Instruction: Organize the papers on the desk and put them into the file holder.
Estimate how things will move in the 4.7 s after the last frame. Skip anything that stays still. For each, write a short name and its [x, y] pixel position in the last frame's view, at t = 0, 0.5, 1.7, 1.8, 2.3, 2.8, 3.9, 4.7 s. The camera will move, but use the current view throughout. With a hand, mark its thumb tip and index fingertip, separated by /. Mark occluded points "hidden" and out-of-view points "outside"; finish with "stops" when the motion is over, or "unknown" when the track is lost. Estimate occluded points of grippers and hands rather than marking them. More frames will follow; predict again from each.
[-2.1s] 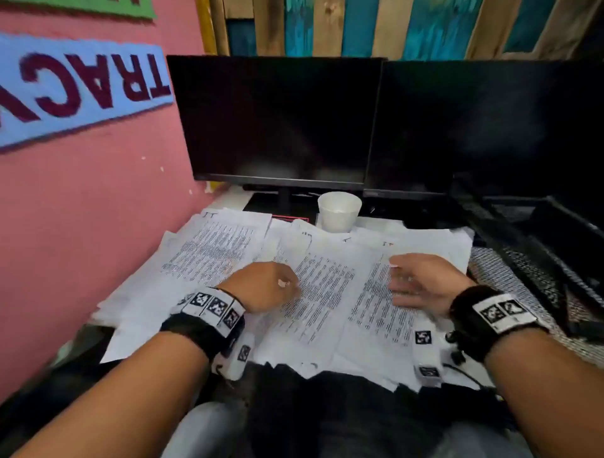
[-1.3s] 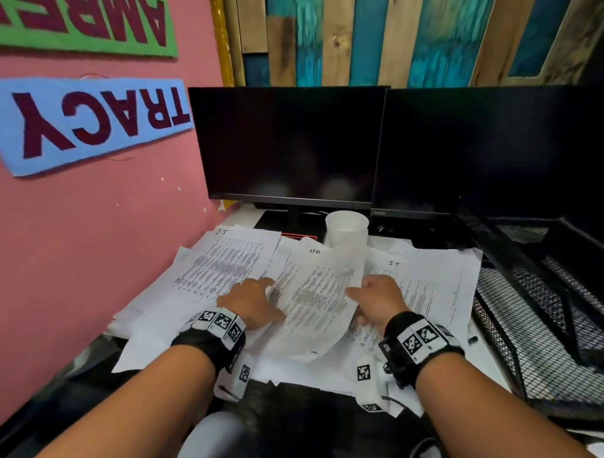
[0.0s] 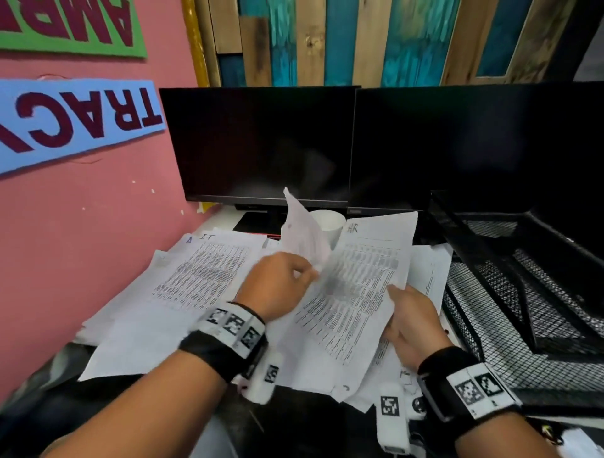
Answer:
stack of printed papers marked HR and IT: [351, 297] [351, 300] [331, 284] [334, 286] [337, 290] [329, 293] [343, 302] [300, 268]
left hand: [316, 268]/[315, 275] [303, 298]/[302, 288] [346, 325]/[331, 344] [348, 318]/[346, 324] [238, 324]/[242, 303] [279, 273]/[268, 300] [265, 297]/[253, 303] [235, 253]/[236, 265]
right hand: [387, 288]/[374, 279] [379, 305]/[366, 288] [344, 295]/[337, 290] [353, 315]/[343, 298] [363, 308]/[356, 300] [355, 302]/[344, 296] [379, 307]/[368, 290] [370, 283]/[360, 274]

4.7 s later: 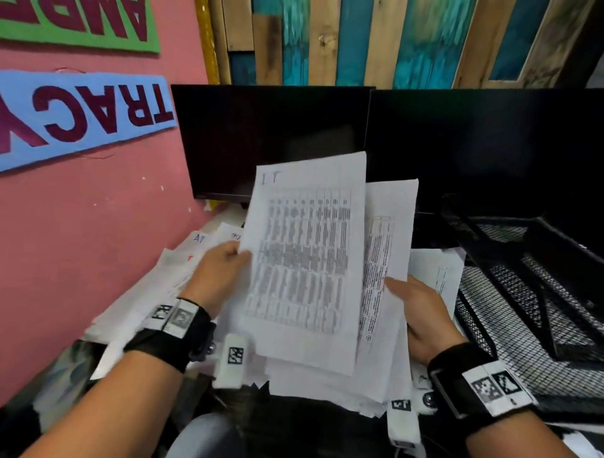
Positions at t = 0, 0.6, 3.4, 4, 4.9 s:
stack of printed papers marked HR and IT: [316, 269] [358, 186] [564, 260] [564, 271] [564, 271]
stack of printed papers marked IT: hidden hidden [365, 319] [365, 319] [351, 326]
left hand: [249, 252]/[250, 264] [305, 220]/[310, 203] unknown
right hand: [384, 285]/[374, 276] [418, 235]/[409, 208] outside outside [406, 310]/[409, 305]

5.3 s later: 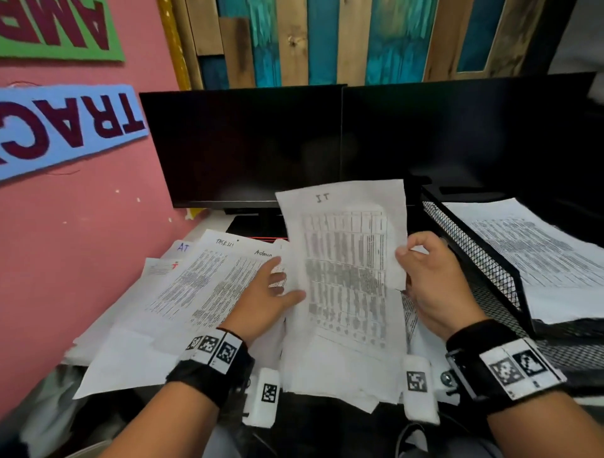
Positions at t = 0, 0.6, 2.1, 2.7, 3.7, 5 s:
stack of printed papers marked IT: [346, 283] [264, 294] [278, 311] [268, 312] [240, 319] [261, 312]
left hand: [304, 291]/[284, 258] [228, 294]/[232, 289] [245, 307]/[247, 290] [236, 307]/[241, 297] [218, 309]/[224, 294] [215, 304]/[218, 295]
right hand: [398, 248]/[402, 251] [381, 288]/[389, 279] [407, 296]/[410, 293] [407, 300]/[411, 281] [405, 245]/[406, 220] [356, 293]/[366, 276]

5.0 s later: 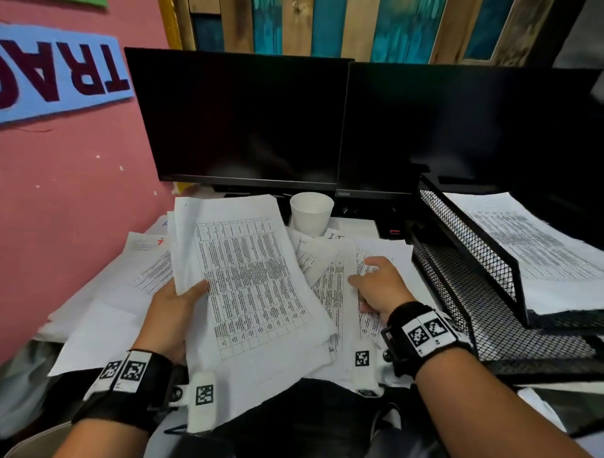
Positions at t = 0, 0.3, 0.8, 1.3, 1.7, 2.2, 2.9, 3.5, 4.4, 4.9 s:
stack of printed papers marked IT: [253, 293] [252, 297] [266, 299] [275, 306] [264, 295] [252, 298] [251, 298] [260, 295] [326, 253] [338, 178]
printed sheet marked IT: hidden hidden hidden [376, 266] [376, 266] [359, 291] [366, 277] [360, 225] [334, 248] [343, 178]
left hand: [206, 283]/[209, 273] [206, 288]/[206, 279] [217, 290]/[221, 282] [233, 288]/[237, 280] [224, 292]/[227, 278] [215, 298]/[218, 285] [215, 299]/[217, 285] [221, 280]/[230, 271] [250, 248]/[265, 240] [326, 215]/[293, 183]
right hand: [351, 278]/[361, 261] [347, 293]/[364, 294] [420, 207]/[411, 202] [322, 273]/[311, 268] [382, 257]/[389, 246] [391, 268]/[396, 256] [407, 256]/[402, 273] [420, 187]/[410, 207] [392, 217]/[389, 229] [421, 157]/[427, 131]

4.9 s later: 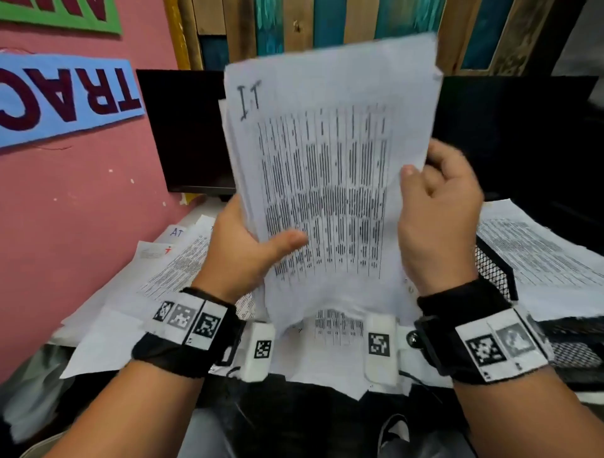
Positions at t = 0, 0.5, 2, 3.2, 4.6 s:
stack of printed papers marked IT: [328, 189] [320, 241] hidden [528, 247] [528, 247]
thin stack of printed papers marked IT: hidden hidden [362, 305] [362, 305] [310, 264]
printed sheet marked IT: [328, 189] [319, 241] hidden hidden hidden
left hand: [314, 224]/[288, 194] [283, 243]/[280, 241] unknown
right hand: [409, 167]/[413, 143] [364, 268]/[360, 241] unknown

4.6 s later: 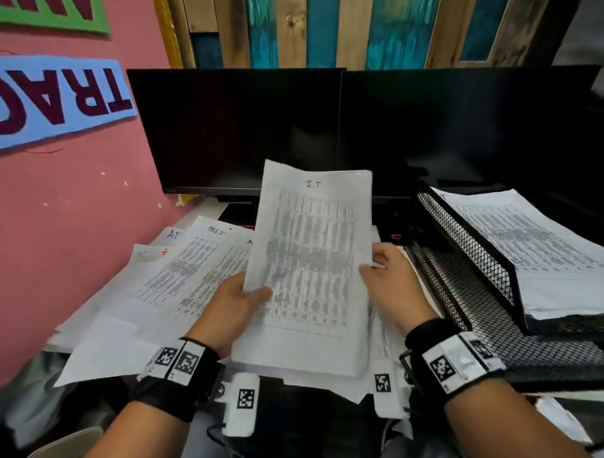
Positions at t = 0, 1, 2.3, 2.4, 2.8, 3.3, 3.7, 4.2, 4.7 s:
thin stack of printed papers marked IT: [307, 264] [267, 286] [252, 282] [253, 280] [238, 273] [300, 280] [300, 292] [280, 286] [270, 296]
printed sheet marked HR: hidden hidden hidden hidden hidden hidden hidden [363, 317] [364, 294]
unlabeled printed sheet: hidden [350, 311] [369, 225] [361, 237] [341, 239] [304, 280] [300, 292] [280, 286] [270, 296]
left hand: [267, 289]/[275, 279] [230, 309]/[236, 307] [221, 303]/[233, 301] [222, 301]/[235, 298] [218, 298]/[232, 297] [240, 295]/[255, 299] [246, 285]/[265, 294] [240, 287]/[251, 299] [229, 292]/[224, 317]
right hand: [362, 265]/[361, 251] [364, 295]/[381, 267] [423, 183]/[413, 178] [411, 192]/[398, 185] [396, 194]/[384, 186] [360, 233]/[352, 231] [348, 232]/[350, 241] [386, 287]/[391, 287] [393, 271]/[399, 275]

